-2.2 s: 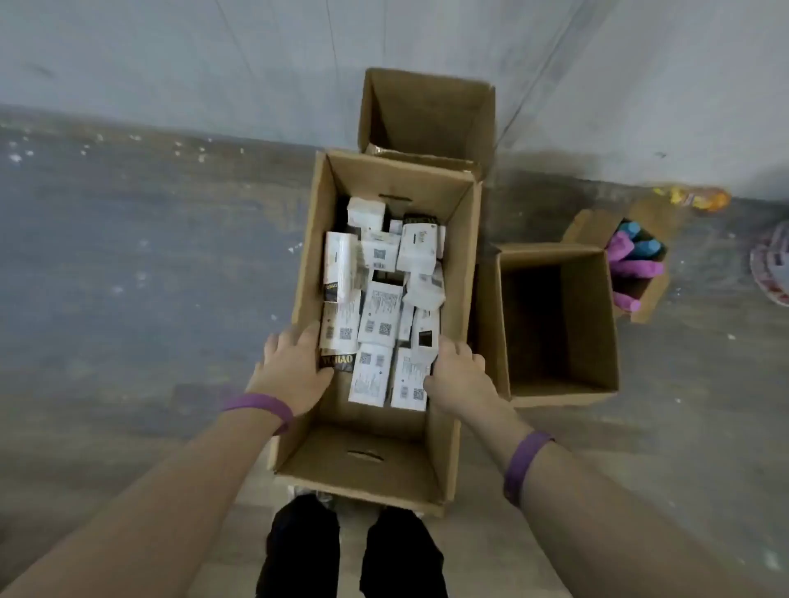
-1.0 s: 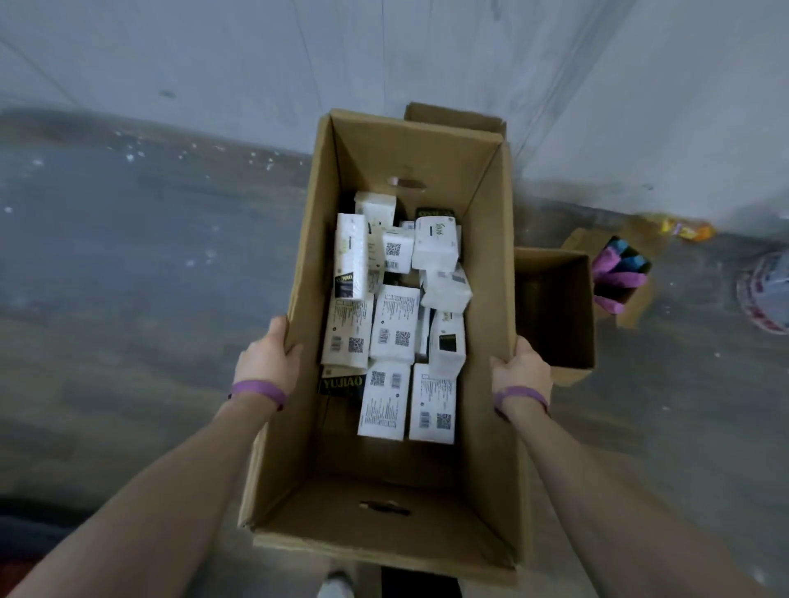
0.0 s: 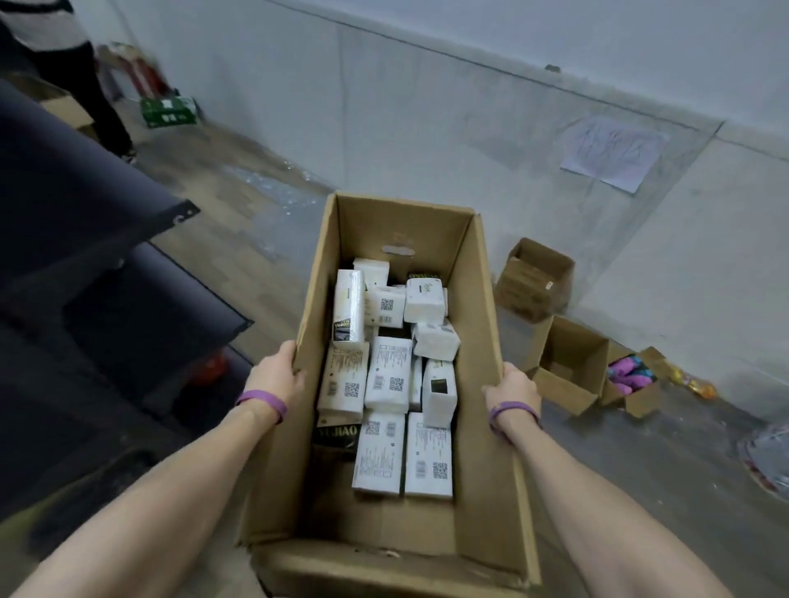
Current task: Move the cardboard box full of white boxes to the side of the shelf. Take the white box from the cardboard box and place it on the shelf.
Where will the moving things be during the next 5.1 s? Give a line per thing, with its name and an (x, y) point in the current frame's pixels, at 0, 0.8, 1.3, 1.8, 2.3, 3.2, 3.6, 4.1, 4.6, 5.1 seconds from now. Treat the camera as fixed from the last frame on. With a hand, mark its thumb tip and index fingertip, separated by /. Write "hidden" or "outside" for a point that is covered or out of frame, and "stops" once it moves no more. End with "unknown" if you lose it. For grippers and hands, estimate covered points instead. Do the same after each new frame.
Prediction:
large open cardboard box: (397, 395) outside outside outside outside outside outside outside stops
white and black tissue box: (349, 306) outside hidden hidden outside outside outside outside outside outside
white and black tissue box: (386, 306) outside hidden outside outside outside outside outside stops
white and black tissue box: (424, 300) outside outside outside outside outside outside outside stops
white and black tissue box: (371, 273) outside hidden hidden outside outside outside outside stops
white and black tissue box: (388, 372) outside outside outside outside outside outside outside stops
white and black tissue box: (435, 340) outside outside outside outside outside outside outside stops
left hand: (303, 369)/(297, 350) outside unknown
right hand: (487, 383)/(489, 378) outside outside outside outside outside outside outside outside outside

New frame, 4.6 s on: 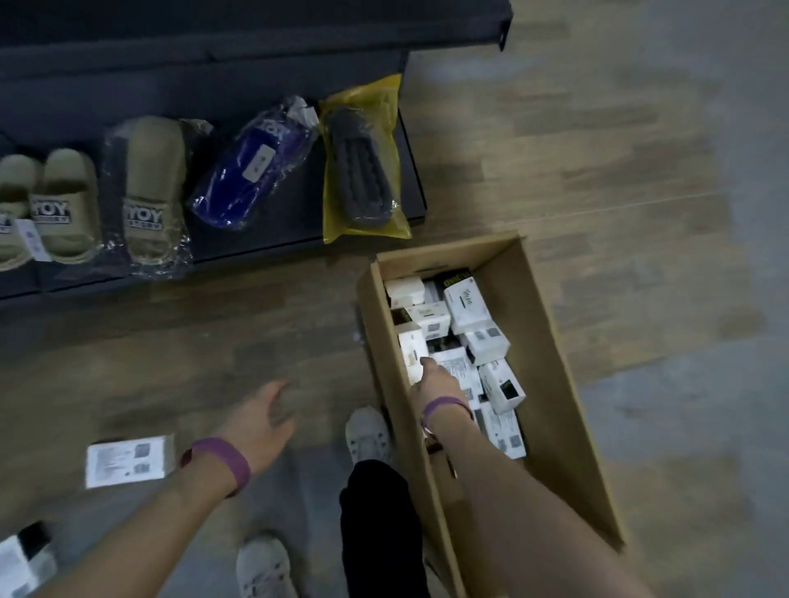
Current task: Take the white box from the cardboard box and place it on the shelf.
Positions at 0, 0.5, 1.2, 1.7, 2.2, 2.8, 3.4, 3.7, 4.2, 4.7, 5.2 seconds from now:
white and black tissue box: (412, 351) (405, 339) outside hidden hidden hidden hidden hidden hidden hidden hidden
left hand: (293, 416)/(287, 380) (341, 349)/(340, 333) unknown
right hand: (424, 383)/(423, 361) (404, 340)/(409, 324) unknown

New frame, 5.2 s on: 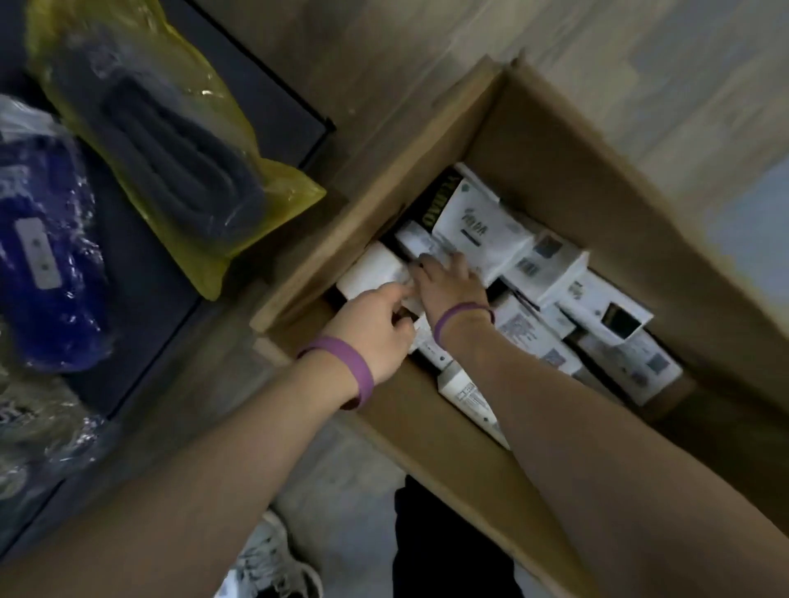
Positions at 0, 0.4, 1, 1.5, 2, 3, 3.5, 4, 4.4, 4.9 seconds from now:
white and black tissue box: (423, 296) (453, 337) hidden hidden hidden hidden hidden hidden hidden hidden
white and black tissue box: (471, 223) (471, 223) (471, 223) (471, 223) (471, 223) (471, 223) (471, 223) (471, 223) (471, 223) (472, 263)
left hand: (406, 315)/(411, 286) (375, 348)/(374, 307) unknown
right hand: (435, 303)/(421, 264) (499, 385)/(502, 323) unknown

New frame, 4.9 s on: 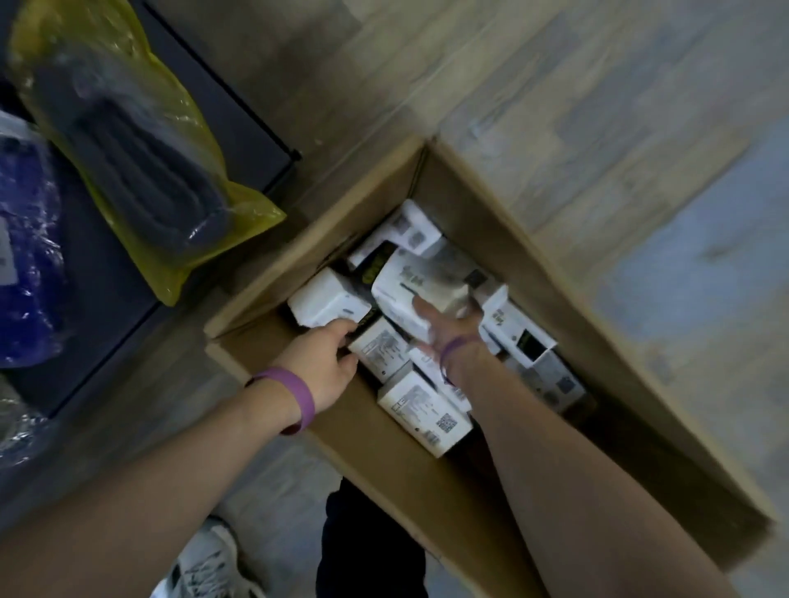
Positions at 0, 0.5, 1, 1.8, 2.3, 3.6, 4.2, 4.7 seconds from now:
white and black tissue box: (328, 300) (328, 300) (328, 300) hidden hidden (325, 297) (355, 301) hidden

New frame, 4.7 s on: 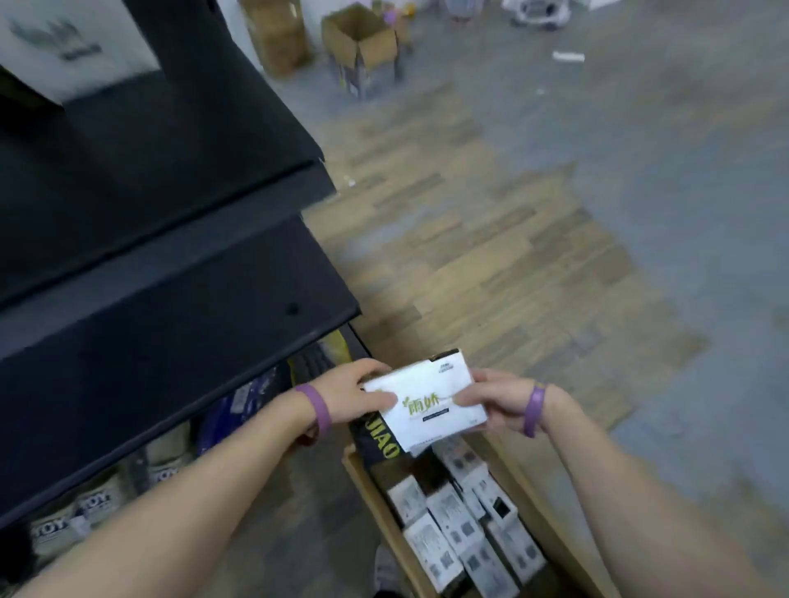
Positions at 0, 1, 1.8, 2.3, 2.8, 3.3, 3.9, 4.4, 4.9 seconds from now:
white and black tissue box: (417, 406) (8, 295) (46, 186) (51, 158) (19, 141) stops
white and black tissue box: (454, 517) (454, 517) (454, 517) (454, 517) (454, 517) (454, 517) (449, 505) (424, 442) (36, 580)

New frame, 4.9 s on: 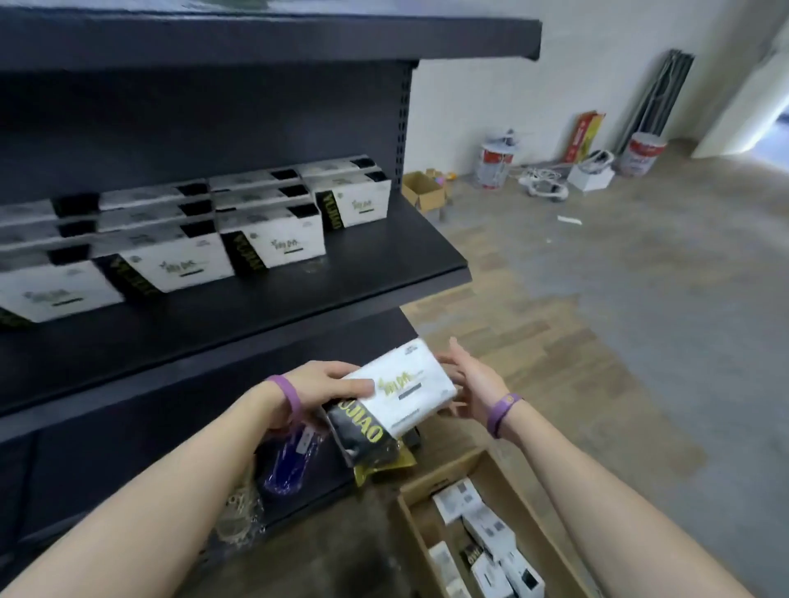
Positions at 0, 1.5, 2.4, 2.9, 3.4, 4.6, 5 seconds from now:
white and black tissue box: (388, 399) (368, 208) (363, 216) stops
white and black tissue box: (489, 529) (489, 529) (489, 529) (489, 529) (485, 530) (345, 441) (90, 391)
left hand: (376, 389)/(374, 383) (335, 217)/(337, 198) (434, 460)/(444, 440) (468, 530)/(470, 518) (454, 550)/(458, 544) (279, 454)/(295, 415) outside
right hand: (440, 351)/(427, 366) (388, 224)/(399, 207) (496, 508)/(493, 492) (506, 549)/(516, 547) (488, 533)/(492, 544) (365, 411)/(359, 408) (95, 361)/(134, 360)

